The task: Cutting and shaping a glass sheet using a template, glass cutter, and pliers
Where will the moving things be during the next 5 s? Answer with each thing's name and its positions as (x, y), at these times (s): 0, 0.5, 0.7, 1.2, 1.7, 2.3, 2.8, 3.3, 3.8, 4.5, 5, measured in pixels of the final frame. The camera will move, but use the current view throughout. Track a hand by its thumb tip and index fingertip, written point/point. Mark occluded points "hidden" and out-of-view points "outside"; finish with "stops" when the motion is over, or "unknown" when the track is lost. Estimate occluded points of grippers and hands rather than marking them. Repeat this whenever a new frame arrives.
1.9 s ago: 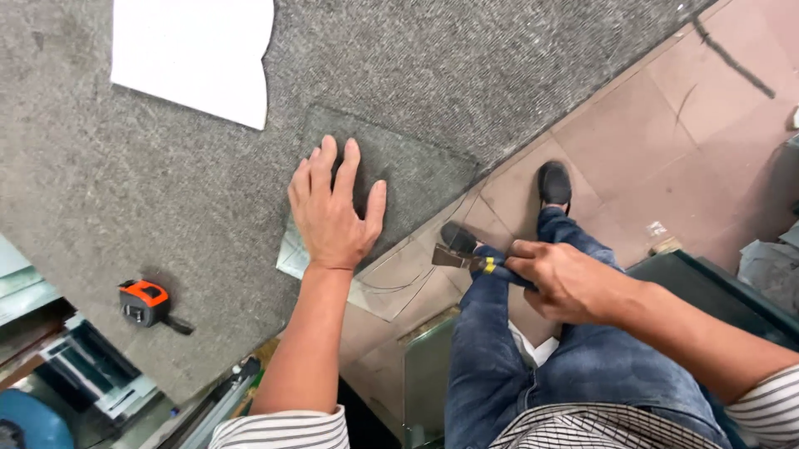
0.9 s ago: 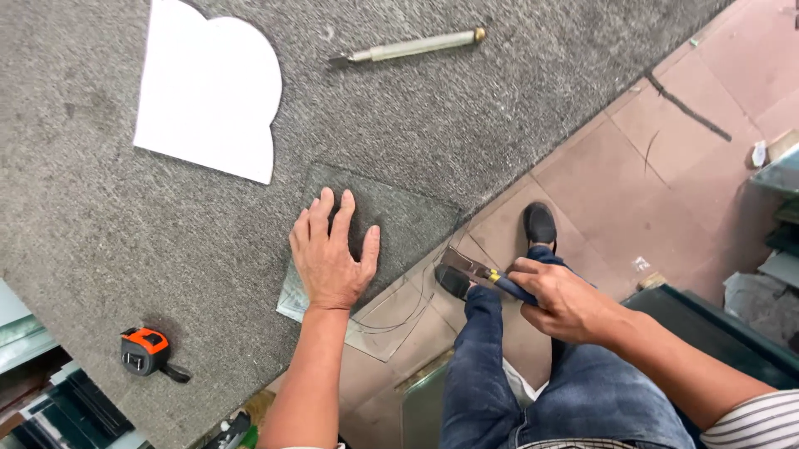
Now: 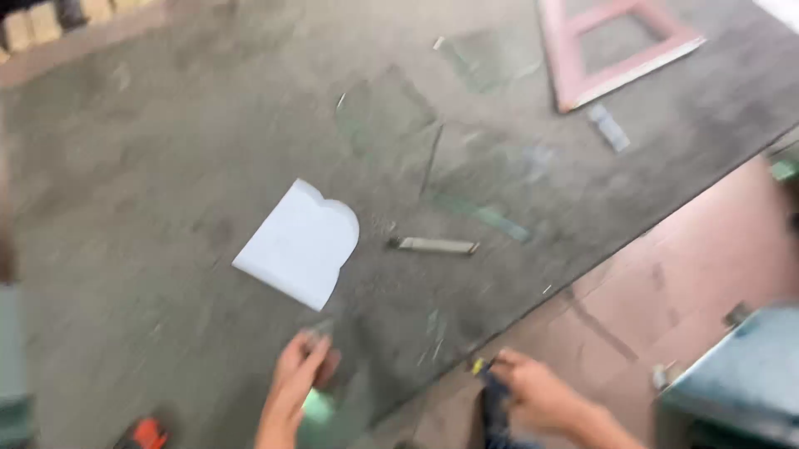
clear glass sheet with marked curves: (362, 380) (352, 376) (348, 374) (341, 371) (308, 360) (301, 361) (298, 362) (296, 362) (295, 364) (303, 359) (307, 355)
blue and yellow handled pliers: (482, 368) (593, 244) (583, 215) (604, 222) stops
brass-ended glass cutter: (433, 246) (433, 246) (433, 246) (433, 246) (426, 260) (432, 288) (403, 319) (394, 329) (394, 335) (413, 349) (511, 320)
right hand: (494, 410)/(476, 396) (581, 266)/(593, 265) (568, 240)/(586, 235) (463, 256)/(457, 231) (437, 274)/(442, 271) (425, 297)/(425, 302) (389, 330)/(387, 327) (382, 332)/(376, 329) (378, 332)/(379, 334) (399, 352)/(405, 349) (505, 331)/(502, 311)

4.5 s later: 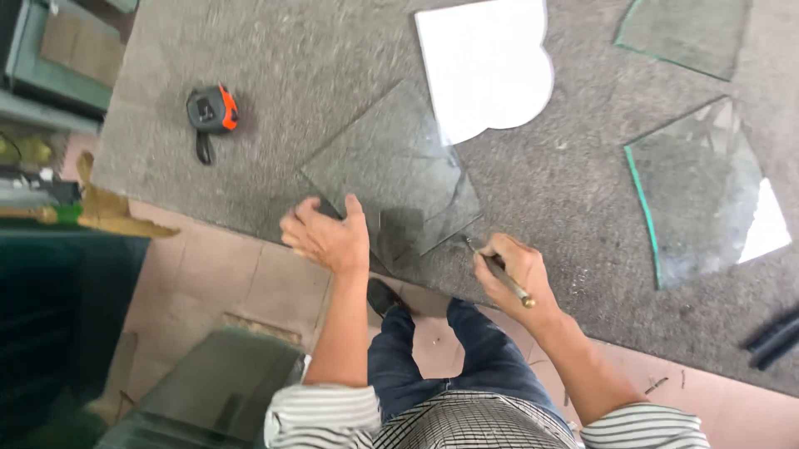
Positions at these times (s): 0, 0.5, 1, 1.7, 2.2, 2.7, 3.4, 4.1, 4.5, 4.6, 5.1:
clear glass sheet with marked curves: (395, 178) (400, 178) (452, 214) (473, 242) (495, 265) (491, 264) (490, 265) (492, 265) (489, 259) (485, 257) (474, 265)
brass-ended glass cutter: (498, 271) (600, 337) outside (438, 421) (417, 358) (409, 350) (412, 348) (427, 395) (426, 395) (424, 403) (379, 428)
left hand: (353, 200)/(320, 207) (345, 194)/(348, 198) (390, 192)/(381, 202) (464, 197)/(456, 182) (494, 262)/(518, 235) (494, 261)/(519, 232) (495, 261)/(520, 233) (496, 263)/(519, 233) (493, 262)/(518, 233) (492, 261)/(517, 232) (503, 262)/(525, 214)
right hand: (480, 258)/(487, 261) (585, 338)/(597, 320) outside (446, 433)/(446, 417) (422, 379)/(419, 356) (415, 370)/(415, 346) (416, 371)/(418, 347) (440, 411)/(434, 394) (441, 413)/(434, 397) (444, 423)/(435, 409) (420, 411)/(403, 413)

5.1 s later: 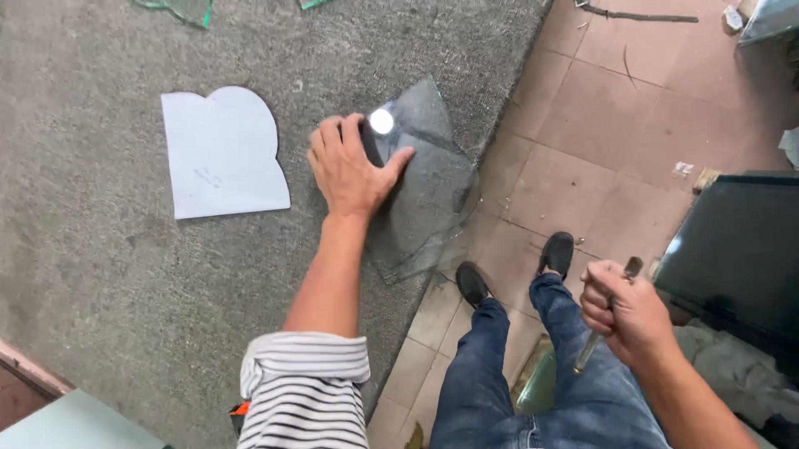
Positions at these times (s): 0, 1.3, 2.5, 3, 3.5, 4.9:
clear glass sheet with marked curves: (418, 181) (420, 180) (421, 206) (408, 184) (422, 191) (423, 196)
blue and yellow handled pliers: hidden hidden outside hidden hidden (527, 292)
brass-ended glass cutter: (607, 317) (567, 243) (281, 45) (265, 61) stops
left hand: (416, 147)/(361, 121) (398, 160)/(391, 142) (411, 170)/(388, 152) (407, 168)/(380, 150) (408, 167)/(382, 150) (407, 173)/(386, 159)
right hand: (597, 261)/(593, 283) (603, 235)/(571, 240) (326, 89)/(315, 76) unknown

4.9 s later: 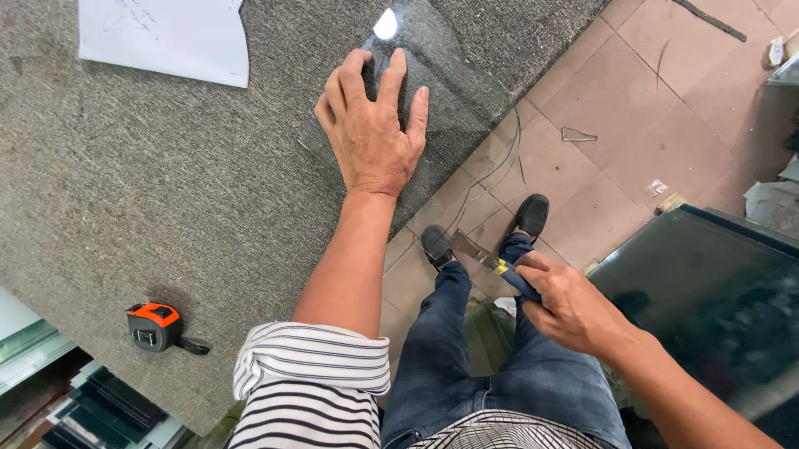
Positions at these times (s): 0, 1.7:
clear glass sheet with marked curves: (424, 125) (404, 129)
blue and yellow handled pliers: (498, 266) (697, 161)
left hand: (419, 89)/(399, 60) (442, 261)/(429, 257)
right hand: (528, 301)/(526, 295) (686, 205)/(674, 201)

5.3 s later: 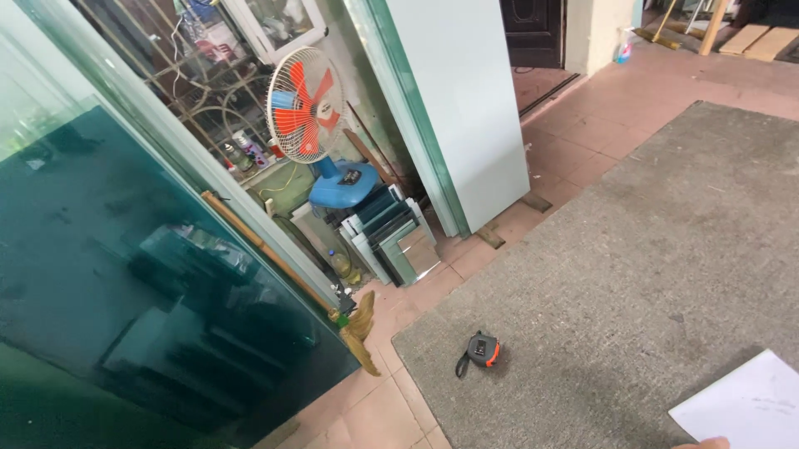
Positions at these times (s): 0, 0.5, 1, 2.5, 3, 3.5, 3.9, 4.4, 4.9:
white scalloped paper template: (745, 409) outside outside outside stops

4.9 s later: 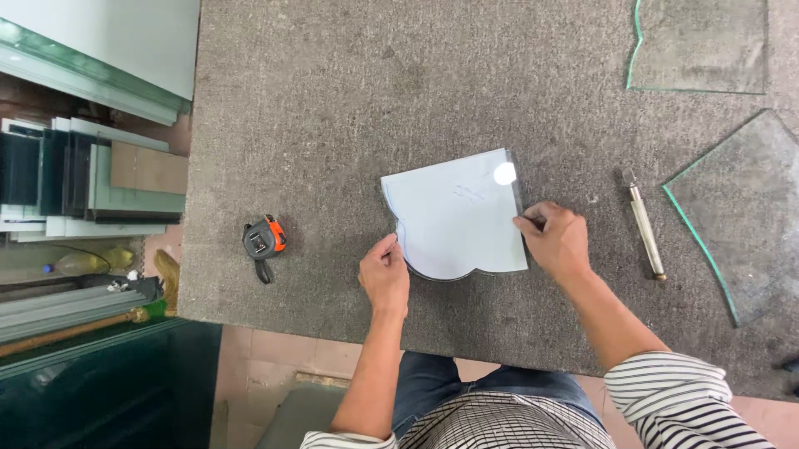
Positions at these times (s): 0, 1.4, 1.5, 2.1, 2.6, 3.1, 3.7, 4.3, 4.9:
left hand: (395, 250)/(392, 241) (397, 251)/(392, 240) (398, 252)/(393, 241) (398, 205)/(379, 179) (450, 201)/(435, 159) (451, 197)/(435, 161) (420, 172)/(412, 147) (417, 245)/(402, 256) (416, 243)/(395, 248)
right hand: (518, 222)/(526, 217) (523, 209)/(528, 207) (524, 210)/(528, 207) (535, 239)/(539, 241) (493, 269)/(488, 272) (494, 266)/(488, 270) (495, 268)/(490, 271) (515, 273)/(514, 276) (534, 247)/(542, 243)

